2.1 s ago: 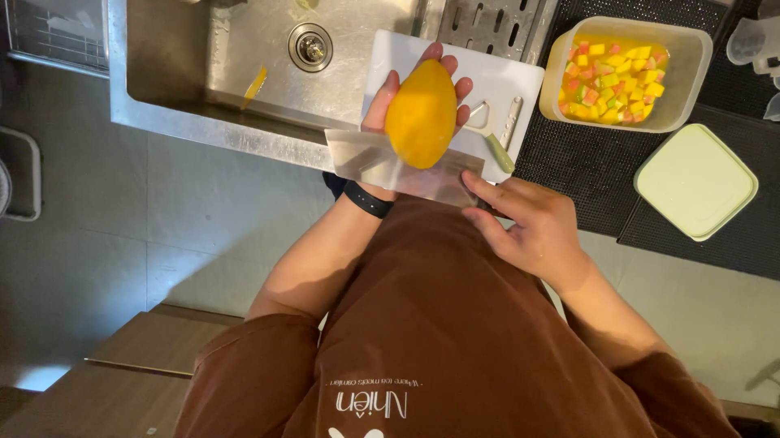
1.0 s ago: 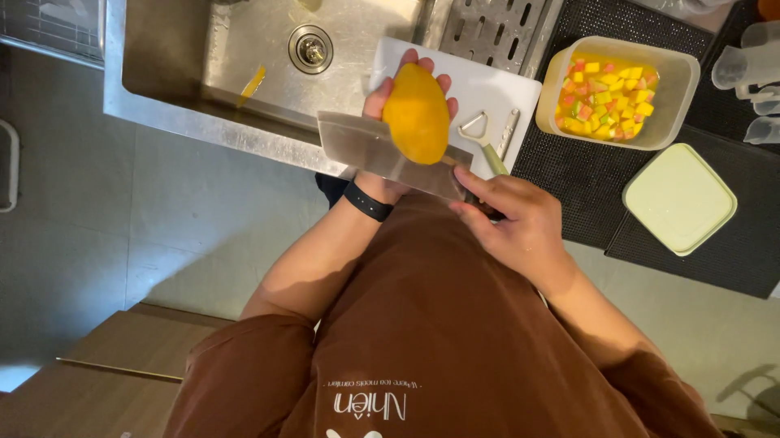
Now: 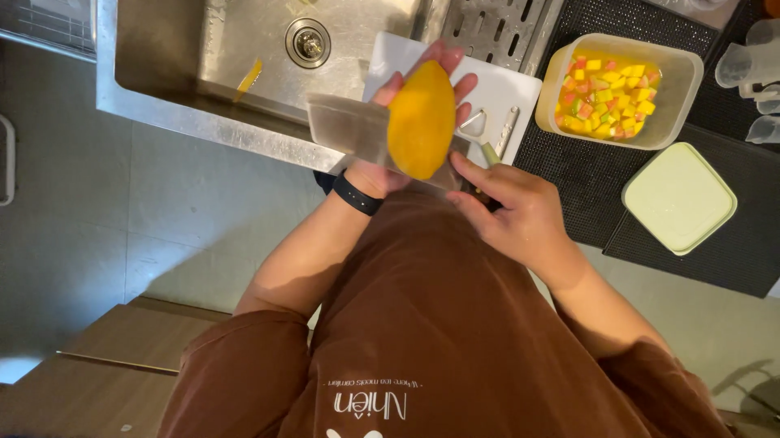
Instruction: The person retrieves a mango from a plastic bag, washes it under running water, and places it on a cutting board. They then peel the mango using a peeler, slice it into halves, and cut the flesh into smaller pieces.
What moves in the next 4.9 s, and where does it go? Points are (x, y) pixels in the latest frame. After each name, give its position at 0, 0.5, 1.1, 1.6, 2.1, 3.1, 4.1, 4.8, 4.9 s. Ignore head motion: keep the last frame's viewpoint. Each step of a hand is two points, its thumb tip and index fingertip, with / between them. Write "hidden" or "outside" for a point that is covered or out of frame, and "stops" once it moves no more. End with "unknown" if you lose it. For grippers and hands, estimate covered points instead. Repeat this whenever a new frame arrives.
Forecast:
steel cleaver with wooden handle: (385, 140) (438, 146) (445, 125) (444, 148) (494, 122) (511, 159) (433, 164) (420, 150) (418, 151)
large peeled mango: (422, 120) (411, 125) (426, 134) (412, 155) (403, 135) (475, 86) stops
mango slice: hidden hidden hidden hidden hidden (404, 120) (396, 115) (392, 128) (392, 129)
left hand: (397, 73)/(435, 45) (394, 80)/(439, 48) (391, 123)/(442, 98) (413, 156)/(419, 155) (417, 128)/(408, 124) (468, 95)/(491, 63) (398, 146)/(395, 94) (375, 146)/(401, 116) (375, 146)/(401, 117)
right hand: (455, 197)/(457, 160) (465, 193)/(467, 155) (472, 176)/(476, 143) (470, 184)/(467, 158) (506, 170)/(517, 147) (524, 206)/(531, 228) (422, 203)/(435, 196) (414, 197)/(422, 186) (413, 199)/(421, 190)

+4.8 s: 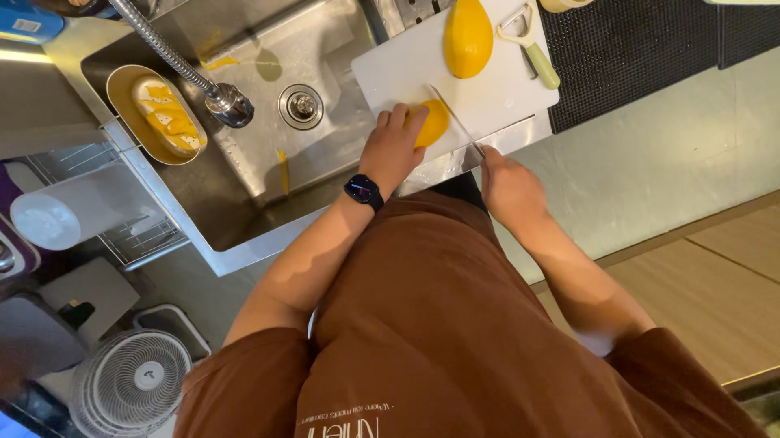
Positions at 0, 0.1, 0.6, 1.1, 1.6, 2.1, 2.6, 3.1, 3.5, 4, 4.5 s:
steel cleaver with wooden handle: (459, 124) (458, 126) (442, 108) (468, 148) (457, 165) (491, 133) (486, 132) (485, 135) (464, 134) (453, 117) (450, 120)
left hand: (419, 150)/(422, 110) (419, 150)/(423, 110) (419, 153)/(419, 111) (434, 115)/(432, 90) (386, 112)/(384, 109) (215, 143)/(197, 138) (421, 142)/(426, 95) (431, 97)/(440, 87) (432, 151)/(409, 89) (437, 153)/(412, 89) (438, 149)/(412, 91)
right hand: (485, 168)/(485, 153) (485, 170)/(486, 156) (467, 151)/(468, 137) (500, 171)/(497, 141) (495, 185)/(484, 161) (515, 177)/(513, 164) (506, 171)/(507, 167) (502, 173)/(500, 170) (479, 178)/(481, 160) (472, 161)/(472, 142) (473, 162)/(474, 153)

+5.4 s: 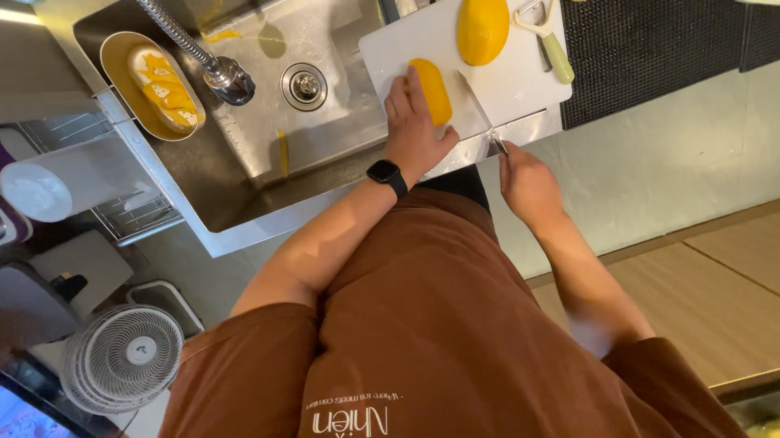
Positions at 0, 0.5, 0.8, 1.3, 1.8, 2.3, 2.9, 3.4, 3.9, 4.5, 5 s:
steel cleaver with wooden handle: (481, 112) (481, 108) (466, 105) (460, 107) (452, 86) (454, 86) (455, 107) (461, 121) (480, 105) (473, 102) (444, 109)
mango slice: (429, 92) (440, 105) (433, 109) (433, 108) (435, 119) (433, 104) (436, 105) (431, 97) stops
thin mango trimming: hidden hidden hidden hidden hidden hidden (435, 66) (435, 66) (464, 83) (456, 57) (461, 65)
left hand: (445, 128)/(413, 68) (425, 137)/(444, 71) (428, 138)/(426, 91) (429, 135)/(426, 91) (428, 116)/(440, 99) (427, 138)/(420, 78) (431, 135)/(427, 82) (431, 131)/(421, 72) (426, 78)/(433, 51) (405, 112)/(401, 74) (424, 121)/(412, 82)
right hand: (502, 158)/(503, 147) (501, 152)/(501, 140) (478, 155)/(483, 138) (472, 154)/(476, 144) (470, 130)/(475, 125) (470, 135)/(472, 127) (471, 148)/(476, 158) (481, 165)/(483, 159) (499, 153)/(503, 132) (487, 151)/(487, 144) (462, 159)/(465, 146)

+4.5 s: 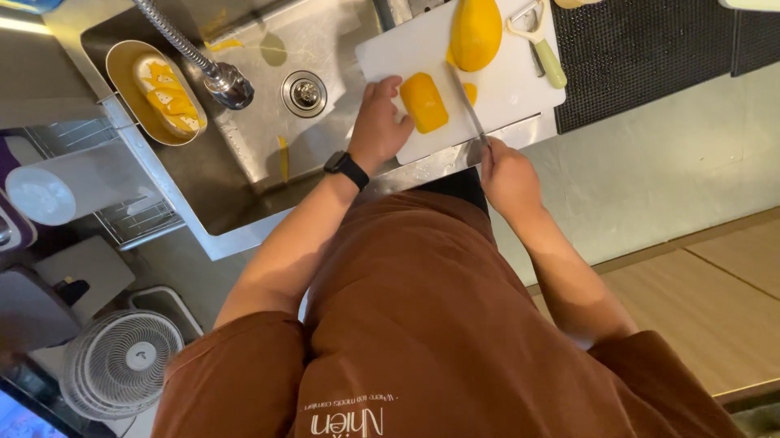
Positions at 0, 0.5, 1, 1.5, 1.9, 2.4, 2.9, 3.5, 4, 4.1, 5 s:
steel cleaver with wooden handle: (469, 106) (441, 112) (441, 110) (443, 119) (434, 114) (431, 113) (418, 90) (478, 170) (466, 146) (464, 137) (453, 103)
mango slice: (424, 102) (426, 101) (428, 102) (428, 100) (429, 101) (429, 101) (427, 101) (431, 112) (425, 125) (425, 121) (424, 104)
left hand: (402, 116)/(398, 78) (421, 124)/(409, 87) (423, 125)/(412, 85) (424, 126)/(412, 85) (417, 127)/(413, 92) (417, 124)/(412, 94) (421, 130)/(413, 95) (407, 102)/(434, 97) (418, 143)/(423, 110) (421, 143)/(419, 109) (430, 122)/(410, 100)
right hand: (483, 154)/(483, 147) (458, 161)/(461, 148) (458, 157)/(461, 156) (465, 175)/(465, 171) (454, 168)/(457, 170) (454, 168)/(454, 167) (442, 150)/(443, 144) (495, 214)/(502, 225) (475, 192)/(483, 201) (472, 185)/(480, 192) (467, 151)/(471, 152)

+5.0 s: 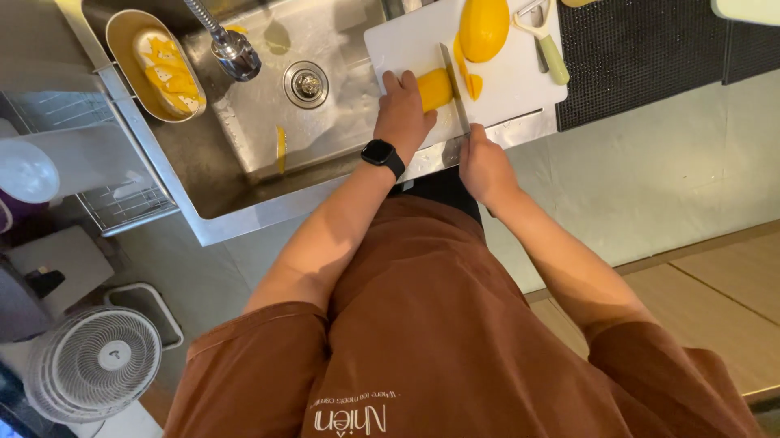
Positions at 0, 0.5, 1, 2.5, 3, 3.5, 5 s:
steel cleaver with wooden handle: (456, 91) (445, 97) (443, 97) (432, 101) (421, 72) (417, 98) (480, 150)
left hand: (432, 112)/(413, 88) (423, 115)/(415, 76) (421, 117)/(418, 78) (416, 116)/(419, 90) (414, 118)/(418, 92) (405, 119)/(408, 102) (388, 105)/(427, 71)
right hand: (468, 140)/(471, 141) (461, 150)/(464, 139) (459, 151)/(462, 142) (456, 164)/(453, 156) (434, 143)/(440, 128) (443, 154)/(442, 152) (484, 179)/(488, 192)

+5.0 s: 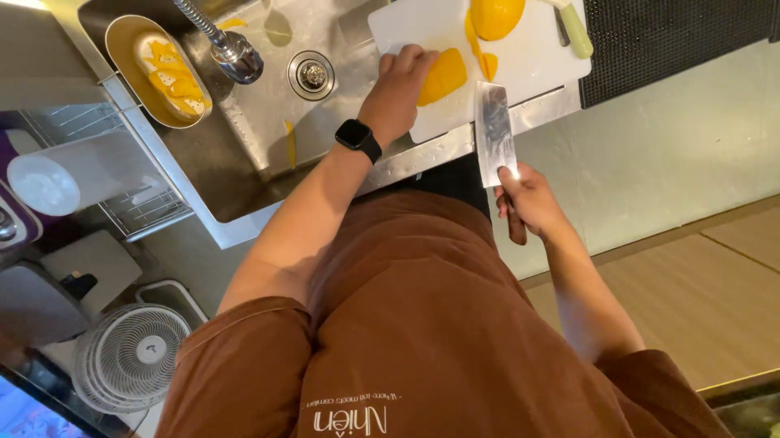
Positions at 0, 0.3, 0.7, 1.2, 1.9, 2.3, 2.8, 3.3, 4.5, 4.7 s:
steel cleaver with wooden handle: (495, 136) (467, 122) (449, 109) (462, 111) (609, 27) outside (501, 114) (449, 118) outside outside
large peeled mango: (497, 12) (497, 12) (497, 12) (497, 12) (497, 12) (497, 12) (497, 12) (497, 12) outside outside
mango slice: (439, 78) (445, 77) (432, 88) (431, 87) (433, 81) (425, 84) (423, 86) (431, 88) outside outside
bunch of diced mango cubes: hidden hidden (454, 63) (464, 67) outside hidden hidden hidden hidden hidden
left hand: (396, 96)/(434, 57) (402, 90)/(441, 54) (410, 91)/(435, 61) (414, 114)/(421, 74) (424, 112)/(427, 63) (414, 104)/(421, 79) (410, 110)/(413, 76) (419, 107)/(425, 79) (511, 18)/outside (515, 20)/outside
right hand: (501, 167)/(506, 180) (466, 154)/(469, 167) (449, 139)/(451, 150) (469, 142)/(466, 151) (607, 65)/(600, 76) outside (528, 140)/(524, 155) (467, 145)/(458, 151) outside outside

